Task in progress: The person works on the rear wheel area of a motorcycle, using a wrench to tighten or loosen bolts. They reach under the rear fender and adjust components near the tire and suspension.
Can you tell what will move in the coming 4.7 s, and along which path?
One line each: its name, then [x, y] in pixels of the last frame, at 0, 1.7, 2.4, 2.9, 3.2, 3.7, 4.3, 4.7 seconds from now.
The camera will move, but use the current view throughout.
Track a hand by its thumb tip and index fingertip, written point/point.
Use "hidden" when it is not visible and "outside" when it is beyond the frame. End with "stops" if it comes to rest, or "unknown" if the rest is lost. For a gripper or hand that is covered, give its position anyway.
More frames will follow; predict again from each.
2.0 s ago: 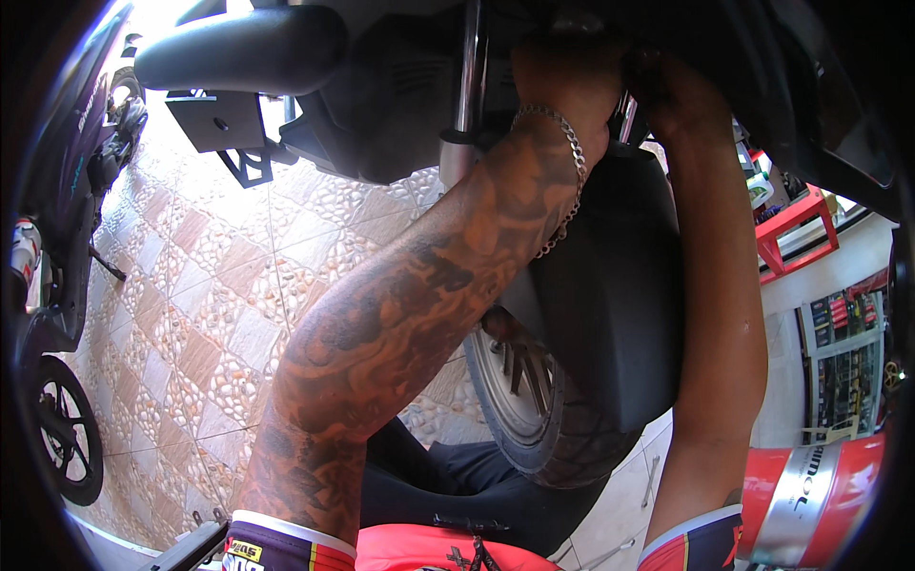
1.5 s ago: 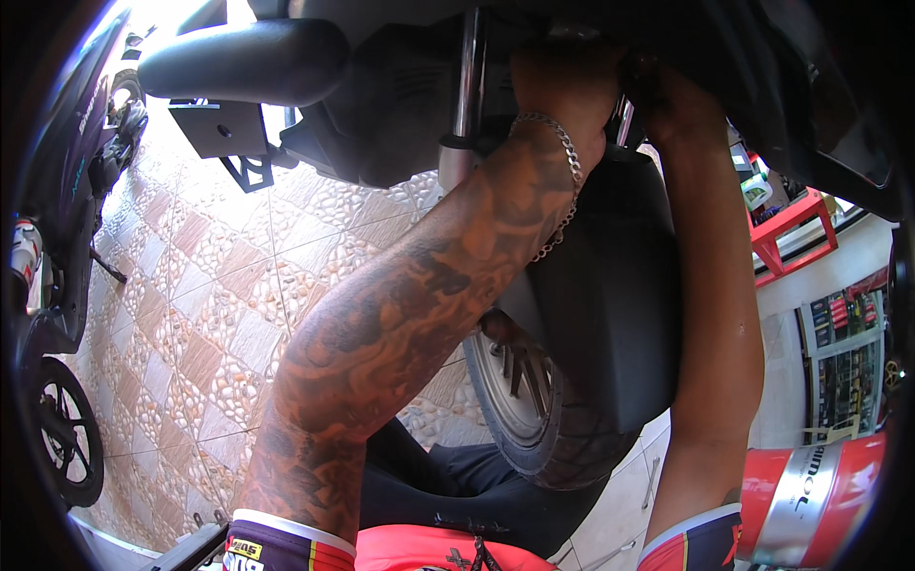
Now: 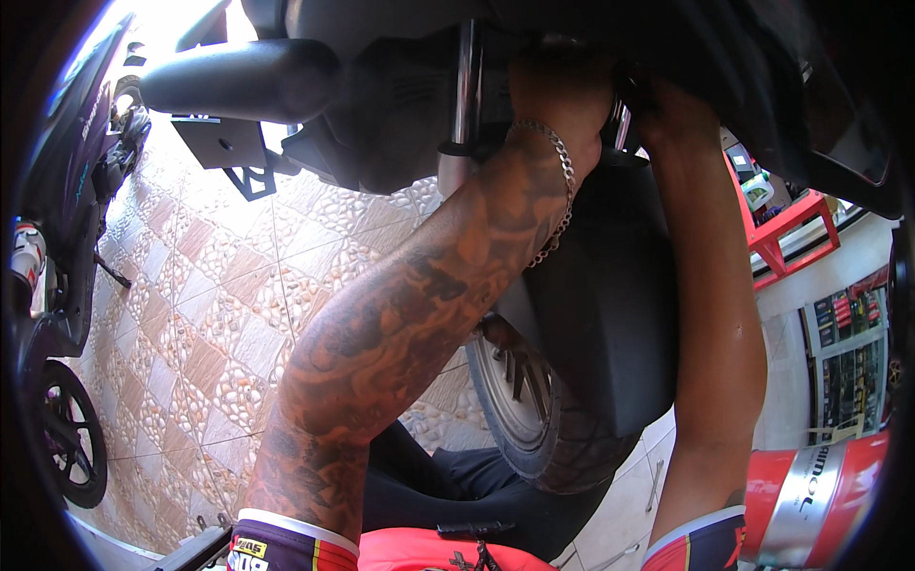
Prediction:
left hand: [594, 57]/[606, 67] [593, 63]/[609, 73] [592, 63]/[607, 69] [594, 61]/[607, 60] [604, 54]/[614, 50] [604, 51]/[607, 41] [605, 58]/[600, 42] [596, 58]/[589, 39]
right hand: [663, 29]/[638, 9] [666, 25]/[636, 5] [668, 21]/[635, 1] [665, 26]/[630, 7] [670, 21]/[631, 1] [681, 31]/[641, 13] [664, 38]/[623, 44] [660, 44]/[630, 43]

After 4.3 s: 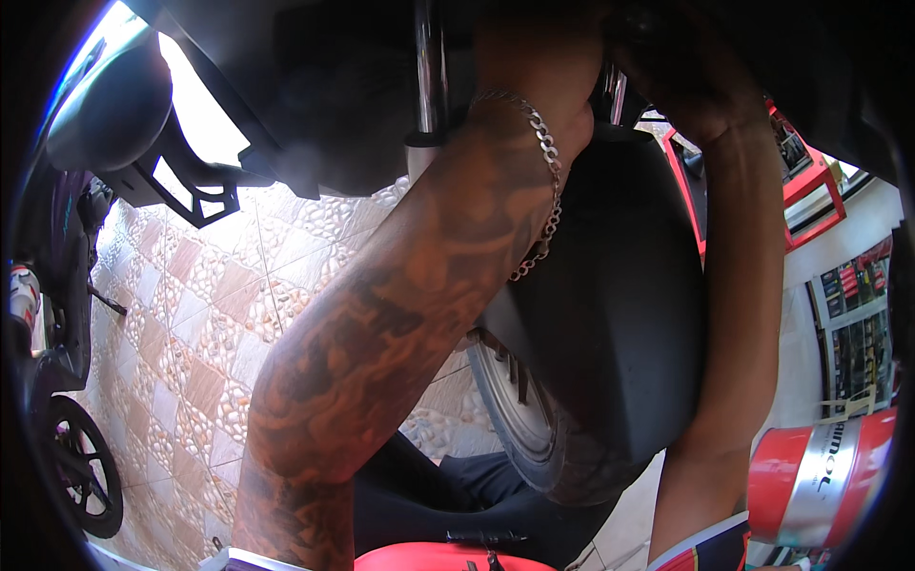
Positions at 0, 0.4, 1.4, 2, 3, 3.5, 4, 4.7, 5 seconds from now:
left hand: [588, 18]/[581, 2] [579, 19]/outside [591, 9]/outside [574, 20]/[563, 5] [563, 8]/[565, 1] [566, 2]/outside outside [534, 1]/outside outside
right hand: outside/[608, 3] [651, 1]/[616, 2] outside outside outside outside outside [670, 10]/outside outside

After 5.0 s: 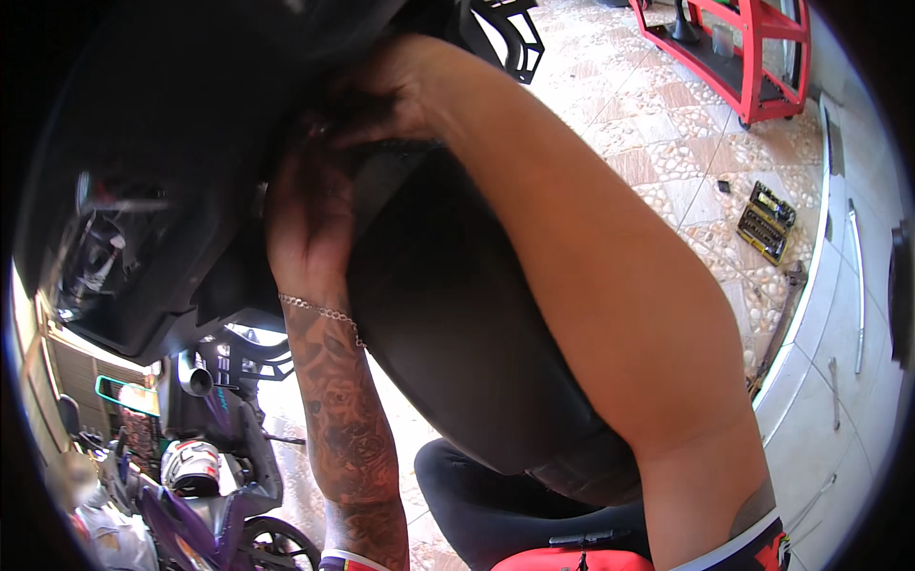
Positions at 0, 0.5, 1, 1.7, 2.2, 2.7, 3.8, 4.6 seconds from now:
left hand: [289, 151]/[298, 128] [275, 165]/[292, 144] [283, 153]/[302, 130] [288, 156]/[297, 138] [292, 151]/[297, 139] stops
right hand: [316, 94]/[305, 101] [295, 99]/[300, 101] [305, 86]/[300, 95] [336, 86]/[328, 88] [332, 83]/[325, 87] [313, 78]/[306, 88] [307, 79]/[305, 98] [299, 79]/[297, 94]

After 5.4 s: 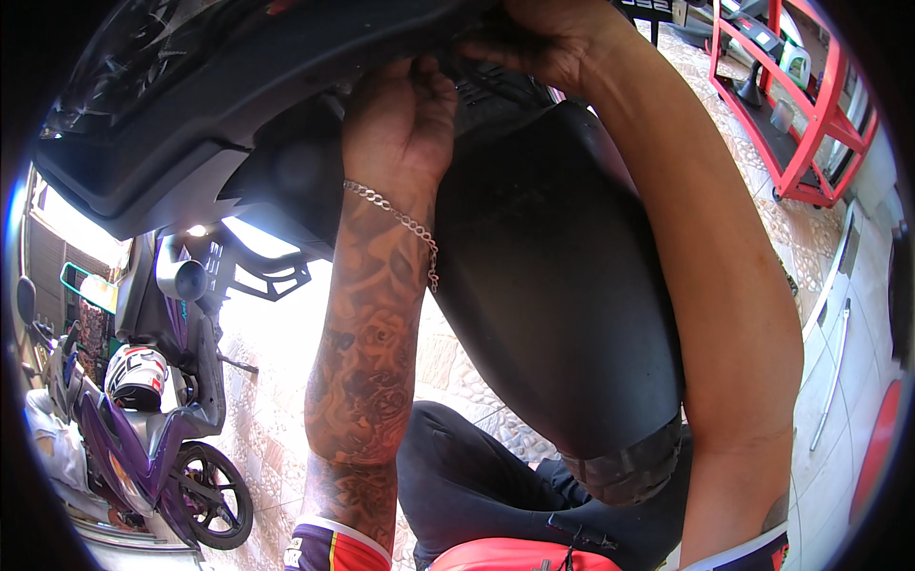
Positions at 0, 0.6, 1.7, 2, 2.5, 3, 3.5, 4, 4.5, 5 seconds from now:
small metal socket bit: hidden hidden hidden hidden hidden hidden hidden [736, 396] [723, 509] [706, 563]
left hand: [404, 37]/[401, 34] [399, 35]/[403, 32] [404, 38]/[404, 35] [405, 40]/[407, 35] [407, 39]/[406, 38] [407, 41]/[406, 39] [409, 48]/[404, 45] [395, 78]/[404, 64] [372, 108]/[358, 75] [336, 94]/[339, 64]
right hand: outside outside outside outside outside outside/[458, 1] outside/[485, 17] [733, 402]/[734, 390] [683, 514]/[700, 498] [704, 559]/[704, 561]

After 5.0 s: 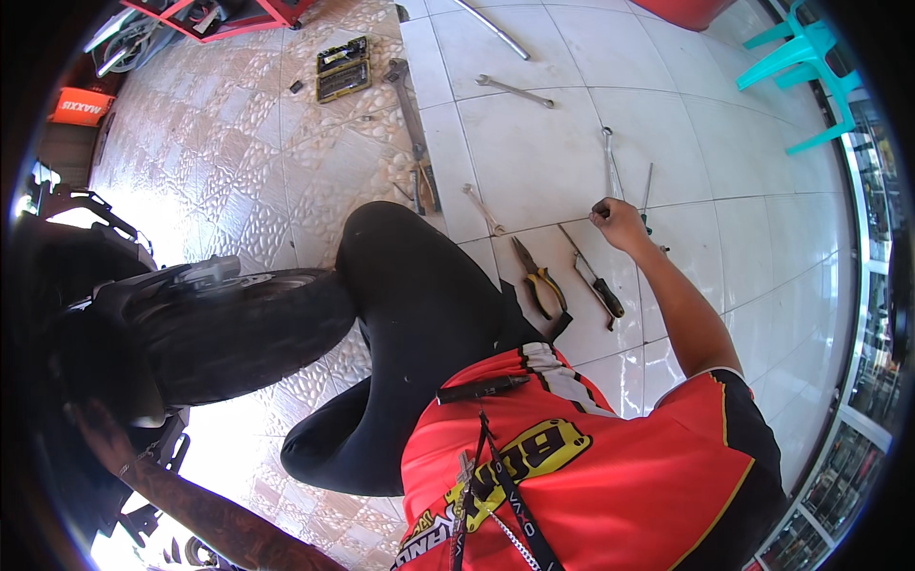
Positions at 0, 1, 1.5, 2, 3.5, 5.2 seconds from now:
small ratchet wrench with black and yellow handle: [666, 274] [666, 274] [666, 274] [666, 274] [658, 254] [605, 241]
small metal socket bit: [599, 213] [518, 197] [472, 190] [666, 255] hidden hidden
right hand: [590, 215]/[596, 214] [412, 219]/[415, 210] [479, 196]/[485, 189] [666, 257]/[682, 257] [657, 250]/[655, 246] [430, 211]/[429, 204]

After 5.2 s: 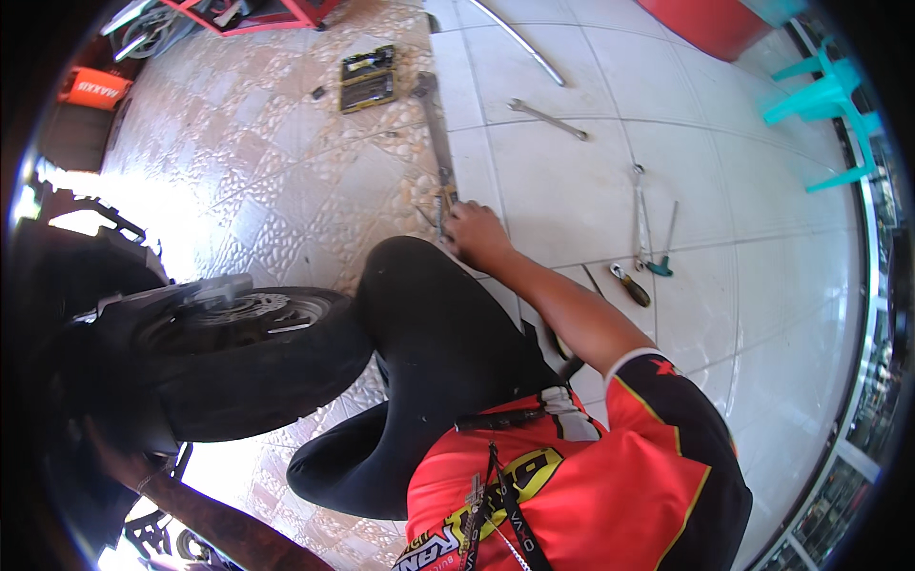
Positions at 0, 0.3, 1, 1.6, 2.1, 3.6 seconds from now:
left hand: [107, 428]/[86, 413] [118, 422]/[95, 407] [87, 424]/[79, 422] stops
right hand: [453, 239]/[452, 232] [436, 214]/[445, 214] [88, 438]/[81, 426] [81, 410]/[82, 407] [77, 397]/[72, 396] [63, 390]/[58, 389]

